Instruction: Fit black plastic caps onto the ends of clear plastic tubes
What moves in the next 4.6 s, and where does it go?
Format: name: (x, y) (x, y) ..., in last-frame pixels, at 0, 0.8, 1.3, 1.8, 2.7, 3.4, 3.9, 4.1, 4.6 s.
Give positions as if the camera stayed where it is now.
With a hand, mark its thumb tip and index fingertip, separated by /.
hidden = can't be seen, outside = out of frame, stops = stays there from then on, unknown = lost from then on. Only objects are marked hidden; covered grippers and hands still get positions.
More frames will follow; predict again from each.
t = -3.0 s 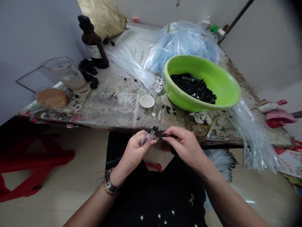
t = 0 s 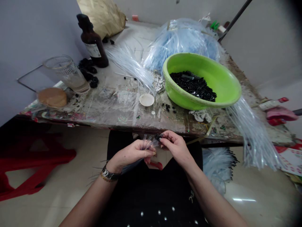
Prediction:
bunch of clear plastic tubes: (146, 144) (144, 137) (138, 133) (138, 133) (129, 130) (128, 130) (128, 129) (128, 129) (132, 130)
black plastic cap: hidden hidden hidden (174, 110) (152, 98) (148, 101) (149, 94) (151, 99) (156, 120)
left hand: (156, 155)/(155, 156) (156, 142)/(156, 141) (150, 134)/(149, 137) (149, 133)/(148, 136) (140, 129)/(141, 132) (139, 129)/(140, 132) (139, 128)/(140, 131) (139, 128)/(140, 131) (143, 129)/(143, 132)
right hand: (159, 139)/(162, 140) (161, 137)/(162, 140) (177, 118)/(176, 118) (175, 112)/(173, 113) (153, 99)/(152, 101) (149, 101)/(148, 103) (151, 95)/(150, 98) (152, 100)/(152, 104) (157, 122)/(159, 124)

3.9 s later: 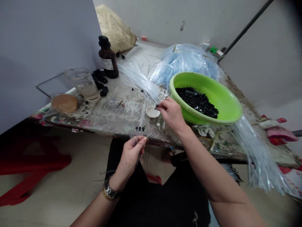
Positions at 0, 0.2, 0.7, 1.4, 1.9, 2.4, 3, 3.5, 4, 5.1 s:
bunch of clear plastic tubes: (135, 139) (135, 140) (139, 141) (141, 143) (143, 144) (146, 145) (149, 145) (148, 146) (151, 149) (153, 150)
black plastic cap: (157, 107) (158, 112) (163, 133) (162, 136) (163, 140) (164, 146) (164, 148) (165, 149) (167, 151) (168, 151)
left hand: (147, 139)/(146, 142) (146, 139)/(146, 142) (150, 141)/(150, 143) (152, 143)/(151, 146) (153, 146)/(152, 148) (157, 148)/(158, 148) (159, 151)/(159, 153) (159, 149)/(158, 152) (160, 151)/(161, 155) (165, 156)/(167, 153)
right hand: (159, 108)/(157, 111) (160, 113)/(159, 116) (164, 135)/(166, 137) (164, 138)/(166, 141) (165, 141)/(167, 146) (167, 145)/(170, 149) (167, 149)/(169, 153) (168, 149)/(167, 146) (170, 151)/(169, 154) (171, 151)/(174, 156)

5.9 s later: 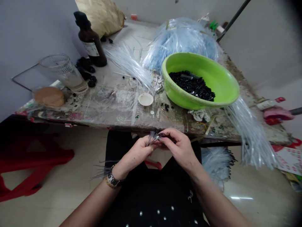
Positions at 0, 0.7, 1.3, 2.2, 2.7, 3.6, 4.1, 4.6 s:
bunch of clear plastic tubes: (150, 139) (141, 135) (139, 133) (129, 129) (128, 128) (132, 130) stops
left hand: (159, 146)/(160, 147) (152, 137)/(153, 138) (150, 135)/(151, 136) (140, 129)/(142, 130) (140, 128)/(140, 129) (142, 132)/(143, 132) stops
right hand: (162, 139)/(160, 138) (176, 113)/(174, 108) (172, 111)/(171, 112) (157, 112)/(156, 115) (154, 118)/(153, 119) (169, 109)/(168, 110) (169, 111)/(169, 112) (164, 108)/(164, 108)

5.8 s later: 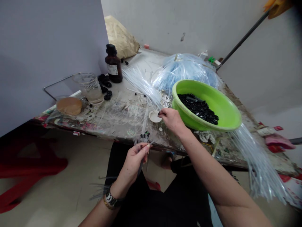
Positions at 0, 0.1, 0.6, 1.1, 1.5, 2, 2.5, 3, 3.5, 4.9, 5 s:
bunch of clear plastic tubes: (140, 144) (140, 144) (139, 145) (139, 144) (138, 141) (142, 143) (145, 144) (148, 144) (150, 145) (153, 149) (154, 149)
black plastic cap: (159, 113) (159, 114) (157, 115) (158, 115) (161, 124) (162, 136) (164, 137) (166, 143) (165, 148) (164, 153) (165, 153)
left hand: (150, 146)/(151, 148) (150, 146)/(150, 148) (150, 147)/(151, 148) (149, 145)/(149, 146) (148, 141)/(149, 144) (152, 145)/(154, 146) (156, 147)/(157, 146) (158, 147)/(158, 151) (158, 149)/(158, 153) (162, 154)/(161, 159) (162, 154)/(162, 159)
right hand: (160, 115)/(158, 117) (160, 115)/(157, 117) (159, 115)/(157, 117) (159, 116)/(158, 118) (162, 125)/(165, 128) (163, 138)/(165, 141) (164, 139)/(166, 142) (166, 144)/(168, 148) (166, 148)/(169, 152) (167, 153)/(168, 157) (167, 153)/(168, 157)

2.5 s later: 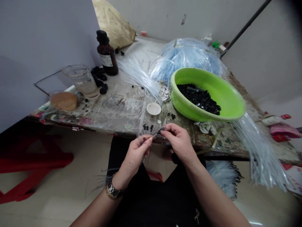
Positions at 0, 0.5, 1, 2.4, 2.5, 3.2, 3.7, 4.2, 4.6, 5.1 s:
bunch of clear plastic tubes: (142, 137) (145, 137) (148, 138) (150, 142) (151, 142) (152, 142) (151, 144) (153, 144) (150, 139) (146, 139)
black plastic cap: (161, 130) (163, 135) (162, 141) (162, 145) (162, 145) (164, 143) (164, 140) hidden hidden hidden
left hand: (152, 140)/(154, 139) (155, 140)/(155, 144) (155, 142)/(156, 146) (159, 146)/(159, 151) (160, 146)/(159, 151) (160, 147)/(161, 148) (158, 152)/(161, 149) (160, 151)/(160, 153) (156, 146)/(156, 148) (154, 144)/(155, 145)
right hand: (161, 132)/(163, 135) (163, 137)/(166, 140) (163, 141)/(167, 144) (165, 145)/(165, 149) (165, 146)/(166, 150) (166, 142)/(168, 146) (167, 140)/(169, 139) (163, 143)/(163, 146) (166, 140)/(165, 142) (175, 119)/(172, 117)

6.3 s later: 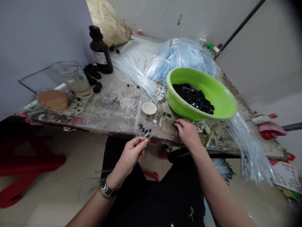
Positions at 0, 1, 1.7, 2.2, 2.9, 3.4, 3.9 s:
bunch of clear plastic tubes: (139, 138) (138, 138) (135, 137) (135, 137) (134, 136) (133, 134) (138, 136)
black plastic cap: (175, 124) (166, 114) (154, 107) (153, 107) (152, 106) (153, 120) (156, 129)
left hand: (148, 141)/(148, 142) (146, 141)/(147, 141) (144, 140)/(145, 140) (144, 140)/(144, 140) (143, 139)/(144, 139) (142, 136)/(143, 137) (146, 140)/(148, 140)
right hand: (176, 123)/(174, 125) (168, 116)/(167, 116) (156, 108)/(154, 110) (154, 107)/(152, 109) (154, 106)/(152, 109) (154, 121)/(155, 123) (157, 131)/(157, 132)

